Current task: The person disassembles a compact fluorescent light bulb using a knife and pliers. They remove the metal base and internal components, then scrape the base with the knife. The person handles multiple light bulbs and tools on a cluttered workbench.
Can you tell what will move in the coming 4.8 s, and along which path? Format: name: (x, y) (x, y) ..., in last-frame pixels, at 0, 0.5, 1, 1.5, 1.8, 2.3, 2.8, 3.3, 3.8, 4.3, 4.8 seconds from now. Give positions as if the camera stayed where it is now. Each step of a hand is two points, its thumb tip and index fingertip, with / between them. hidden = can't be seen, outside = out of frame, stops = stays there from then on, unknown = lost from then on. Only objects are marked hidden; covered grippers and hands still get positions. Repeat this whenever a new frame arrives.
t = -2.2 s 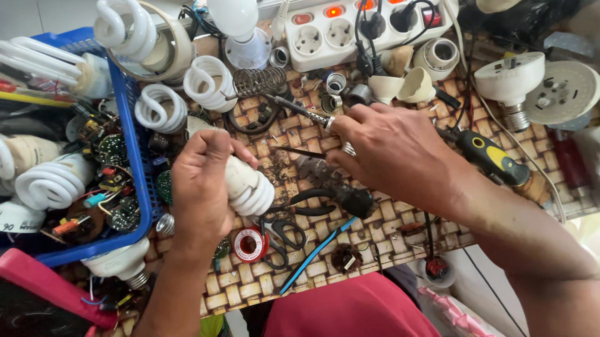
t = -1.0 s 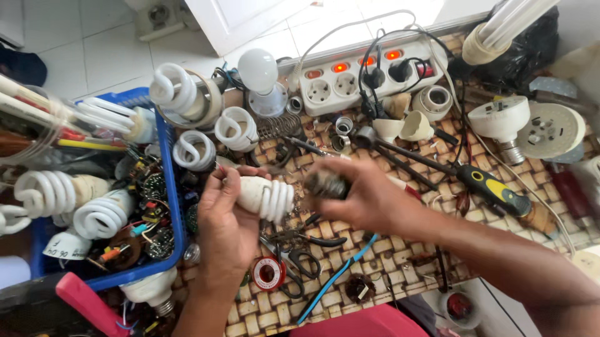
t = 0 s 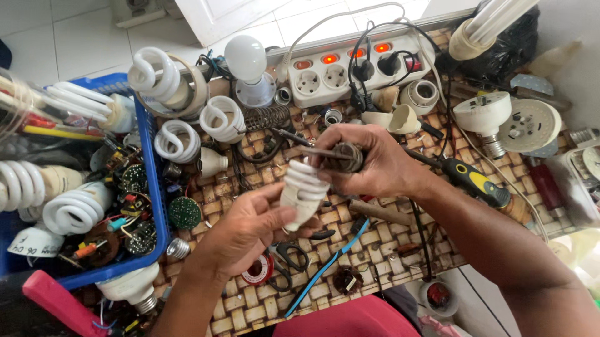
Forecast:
white spiral fluorescent bulb: (303, 194) (281, 188) (231, 176) (236, 168) (240, 163) (242, 175) (246, 176) (251, 179) (253, 181) (249, 169) (248, 173)
short knife with perforated blade: (337, 156) (322, 166) (287, 193) (292, 186) (292, 185) (289, 195) (291, 197) (289, 202) (292, 204) (296, 187) (290, 198)
left hand: (290, 208)/(309, 184) (307, 226)/(304, 185) (272, 197)/(262, 181) (266, 191)/(258, 170) (268, 180)/(253, 150) (273, 192)/(255, 156) (268, 195)/(251, 156) (264, 203)/(242, 168) (267, 200)/(244, 172) (265, 194)/(247, 162) (279, 189)/(260, 164)
right hand: (318, 175)/(316, 162) (311, 183)/(307, 162) (292, 207)/(283, 182) (293, 201)/(287, 177) (293, 203)/(287, 176) (294, 209)/(286, 184) (293, 213)/(283, 187) (290, 216)/(283, 195) (289, 217)/(282, 196) (298, 198)/(289, 178) (289, 215)/(287, 187)

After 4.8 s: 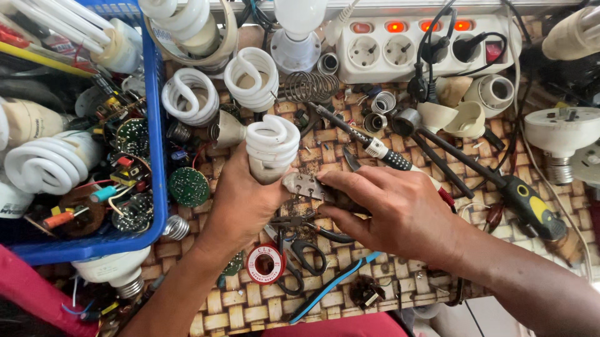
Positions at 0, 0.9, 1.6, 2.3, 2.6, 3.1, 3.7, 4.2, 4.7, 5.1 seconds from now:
white spiral fluorescent bulb: (272, 150) (269, 152) (272, 161) (275, 163) (274, 163) (273, 151) (269, 157) (269, 154) (275, 155) (273, 160)
short knife with perforated blade: (325, 192) (325, 188) (316, 197) (316, 201) (318, 200) (328, 182) (327, 186) (326, 188) (324, 194) (319, 197)
left hand: (308, 177)/(288, 141) (303, 179)/(286, 140) (280, 189)/(262, 151) (288, 181)/(265, 154) (287, 180)/(262, 153) (289, 176)/(268, 158) (292, 183)/(276, 140) (298, 179)/(286, 147) (305, 171)/(287, 145) (296, 177)/(278, 154)
right hand: (320, 212)/(324, 178) (320, 211)/(325, 176) (316, 210)/(318, 183) (312, 216)/(317, 188) (314, 216)/(315, 186) (325, 197)/(327, 171) (325, 201)/(327, 174) (323, 205)/(326, 176) (321, 211)/(324, 180) (317, 213)/(320, 183)

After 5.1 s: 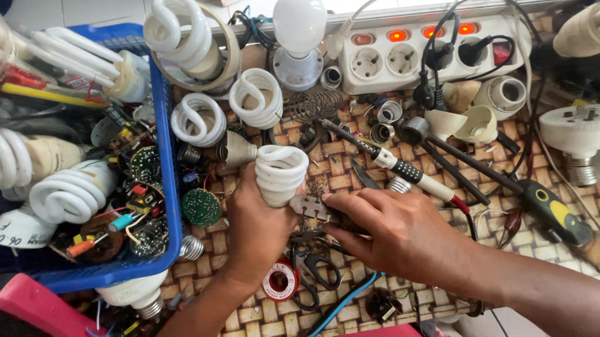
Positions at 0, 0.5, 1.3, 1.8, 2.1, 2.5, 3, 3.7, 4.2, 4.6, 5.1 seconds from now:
white spiral fluorescent bulb: (280, 176) (277, 172) (278, 175) (273, 165) (277, 163) (271, 170) (275, 169) (275, 168) (277, 169) (274, 173) (276, 175)
short knife with perforated blade: (328, 213) (318, 210) (321, 215) (324, 202) (338, 188) (337, 193) (331, 206) (331, 206) (329, 206) (325, 210) (322, 211)
left hand: (305, 192)/(285, 170) (288, 193)/(264, 165) (287, 190)/(264, 168) (297, 197)/(259, 165) (304, 194)/(286, 153) (307, 199)/(300, 166) (314, 193)/(299, 167) (314, 187)/(296, 152) (316, 188)/(299, 158) (305, 187)/(279, 164) (287, 198)/(268, 173)
right hand: (326, 229)/(328, 199) (318, 228)/(322, 201) (315, 234)/(320, 203) (319, 220)/(325, 193) (337, 202)/(336, 177) (335, 205)/(335, 180) (327, 224)/(329, 192) (328, 223)/(330, 190) (328, 225)/(330, 193) (324, 226)/(327, 196) (323, 225)/(325, 198)

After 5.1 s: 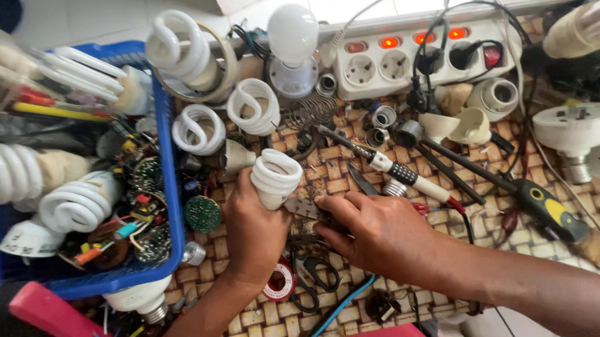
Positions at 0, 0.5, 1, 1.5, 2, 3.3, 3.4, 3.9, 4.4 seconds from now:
white spiral fluorescent bulb: (275, 180) (281, 180) (281, 176) (274, 175) (286, 185) (255, 165) (264, 167) (328, 188) (325, 181)
short knife with perforated blade: (319, 213) (321, 216) (329, 211) (328, 206) (325, 217) (322, 198) (325, 201) hidden hidden
left hand: (286, 202)/(267, 177) (292, 199)/(267, 175) (292, 196)/(269, 174) (300, 193)/(266, 177) (294, 208)/(276, 172) (285, 173)/(256, 149) (292, 177)/(256, 155) (336, 215)/(308, 167) (322, 210)/(299, 165)
right hand: (320, 228)/(322, 201) (316, 235)/(322, 205) (322, 231)/(325, 203) (325, 221)/(330, 195) (326, 235)/(330, 207) (328, 219)/(327, 185) (329, 220)/(327, 187) (341, 224)/(345, 152) (350, 194)/(346, 142)

